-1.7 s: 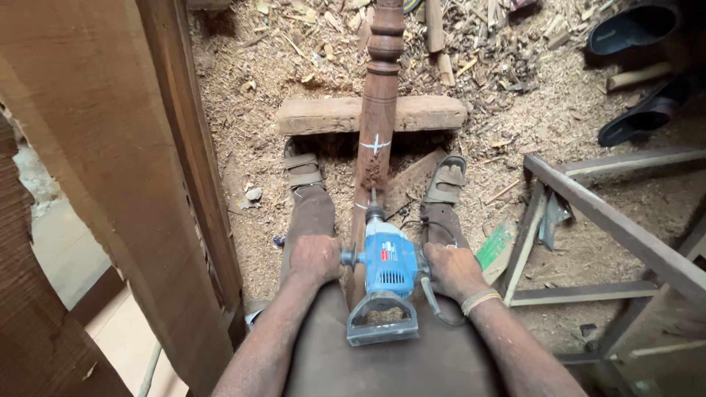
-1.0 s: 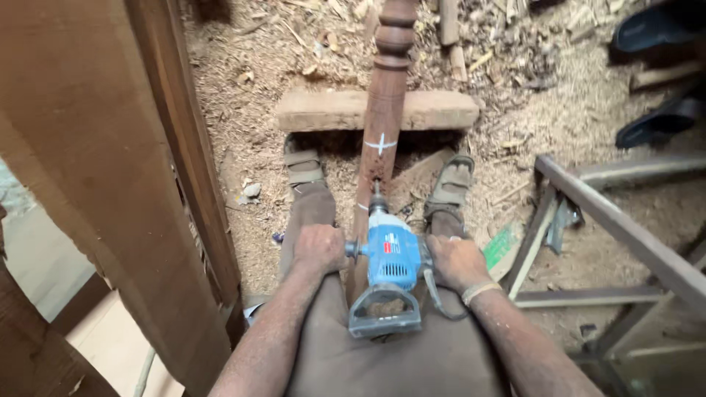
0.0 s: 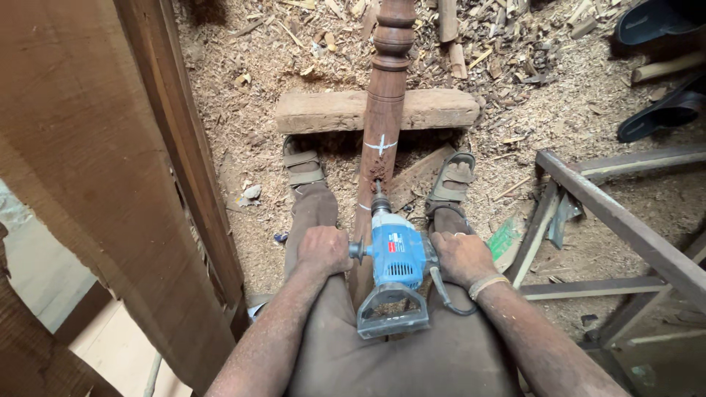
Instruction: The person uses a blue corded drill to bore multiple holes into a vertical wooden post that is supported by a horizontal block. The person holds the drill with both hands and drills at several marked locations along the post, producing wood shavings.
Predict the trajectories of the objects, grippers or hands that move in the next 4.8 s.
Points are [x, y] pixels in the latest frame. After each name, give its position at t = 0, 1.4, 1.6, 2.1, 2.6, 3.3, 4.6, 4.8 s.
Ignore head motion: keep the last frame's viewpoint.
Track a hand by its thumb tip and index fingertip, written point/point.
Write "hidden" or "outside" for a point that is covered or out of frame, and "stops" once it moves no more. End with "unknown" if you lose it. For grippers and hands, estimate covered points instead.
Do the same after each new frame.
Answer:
blue corded drill: [397, 254] [395, 253] [393, 262] [395, 239] [395, 228] [396, 245] stops
left hand: [342, 257]/[339, 252] [342, 256]/[340, 249] [345, 263]/[334, 256] [341, 229]/[338, 231] [341, 231]/[337, 228] [346, 245]/[341, 240] stops
right hand: [438, 256]/[440, 244] [430, 264]/[438, 247] [431, 275]/[438, 253] [428, 236]/[430, 217] [436, 232]/[435, 226] [434, 255]/[440, 238] stops

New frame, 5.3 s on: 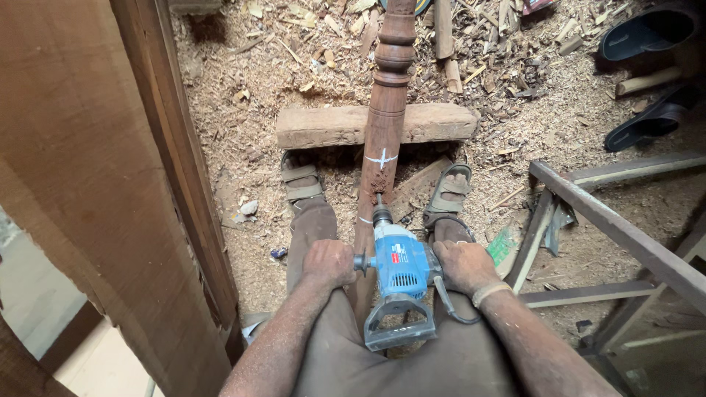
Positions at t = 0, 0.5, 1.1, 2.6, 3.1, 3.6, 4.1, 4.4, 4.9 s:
blue corded drill: [400, 266] [400, 263] [400, 264] [397, 284] [398, 310] [398, 310] [398, 290] [397, 284] [398, 278]
left hand: [347, 264]/[344, 262] [348, 271]/[343, 266] [347, 270]/[344, 264] [343, 288]/[339, 283] [336, 311]/[334, 307] [336, 309]/[327, 299] [333, 286]/[329, 279] [335, 278]/[328, 272] [335, 273]/[328, 266]
right hand: [440, 263]/[442, 251] [436, 274]/[442, 255] [439, 271]/[444, 254] [432, 296]/[440, 274] [444, 325]/[443, 291] [441, 332]/[441, 291] [439, 309]/[444, 274] [438, 304]/[441, 265] [441, 298]/[441, 264]

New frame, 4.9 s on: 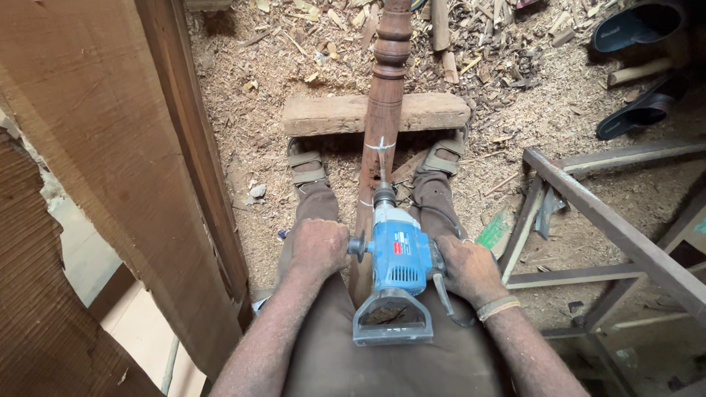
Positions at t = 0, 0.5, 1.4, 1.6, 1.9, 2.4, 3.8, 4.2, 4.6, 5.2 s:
blue corded drill: [399, 256] [401, 253] [400, 244] stops
left hand: [343, 251]/[336, 244] [346, 250]/[339, 245] [344, 246]/[340, 234] [345, 244]/[340, 233] [346, 245]/[341, 233] [350, 241]/[342, 231] [347, 239]/[341, 227] [348, 233]/[338, 227] [350, 241]/[340, 231] [345, 231]/[336, 223]
right hand: [438, 274]/[439, 244] [437, 270]/[444, 247] [447, 246]/[448, 233] [447, 244]/[448, 233] [447, 248]/[452, 234] [450, 243]/[452, 232] [451, 241]/[451, 236] [452, 246]/[453, 234] [445, 246]/[447, 238] [444, 245]/[449, 233]

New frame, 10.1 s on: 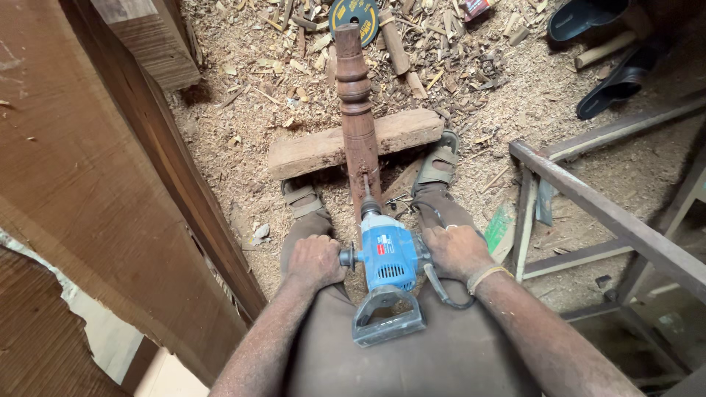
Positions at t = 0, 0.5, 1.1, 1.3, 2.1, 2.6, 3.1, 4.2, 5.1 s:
left hand: [341, 264]/[331, 255] [336, 259]/[333, 255] [333, 259]/[330, 261] [333, 259]/[330, 260] [333, 259]/[335, 257] [334, 259]/[332, 254] [334, 255]/[334, 252] [331, 252]/[331, 253] [327, 264]/[324, 262]

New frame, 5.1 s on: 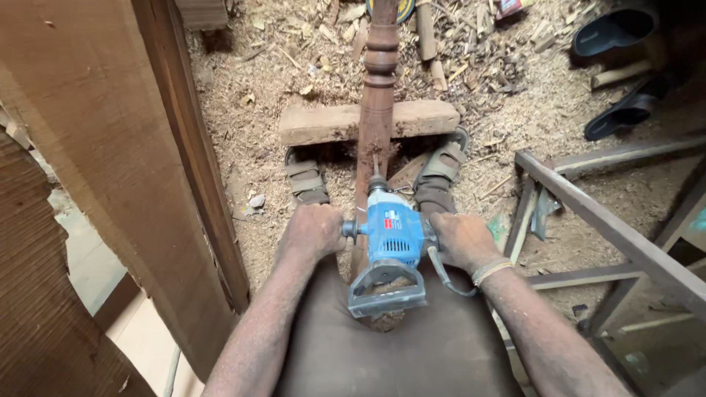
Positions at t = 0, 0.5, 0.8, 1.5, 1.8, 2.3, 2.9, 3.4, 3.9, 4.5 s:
blue corded drill: [394, 233] [392, 230] [396, 228] [396, 228] [397, 226] [396, 225] [396, 224] [396, 220] [396, 227] [393, 214]
left hand: [331, 232]/[328, 230] [335, 231]/[328, 222] [336, 228]/[331, 223] [337, 224]/[331, 221] [337, 226]/[331, 220] [337, 225]/[331, 219] [337, 223]/[333, 219] [336, 221]/[331, 220] [335, 224]/[329, 222] [338, 217]/[332, 212]
right hand: [431, 252]/[442, 229] [430, 248]/[438, 224] [438, 233]/[440, 219] [439, 229]/[441, 218] [439, 230]/[442, 216] [437, 234]/[442, 216] [436, 230]/[441, 214] [439, 221]/[440, 212] [433, 243]/[444, 220] [433, 225]/[438, 203]

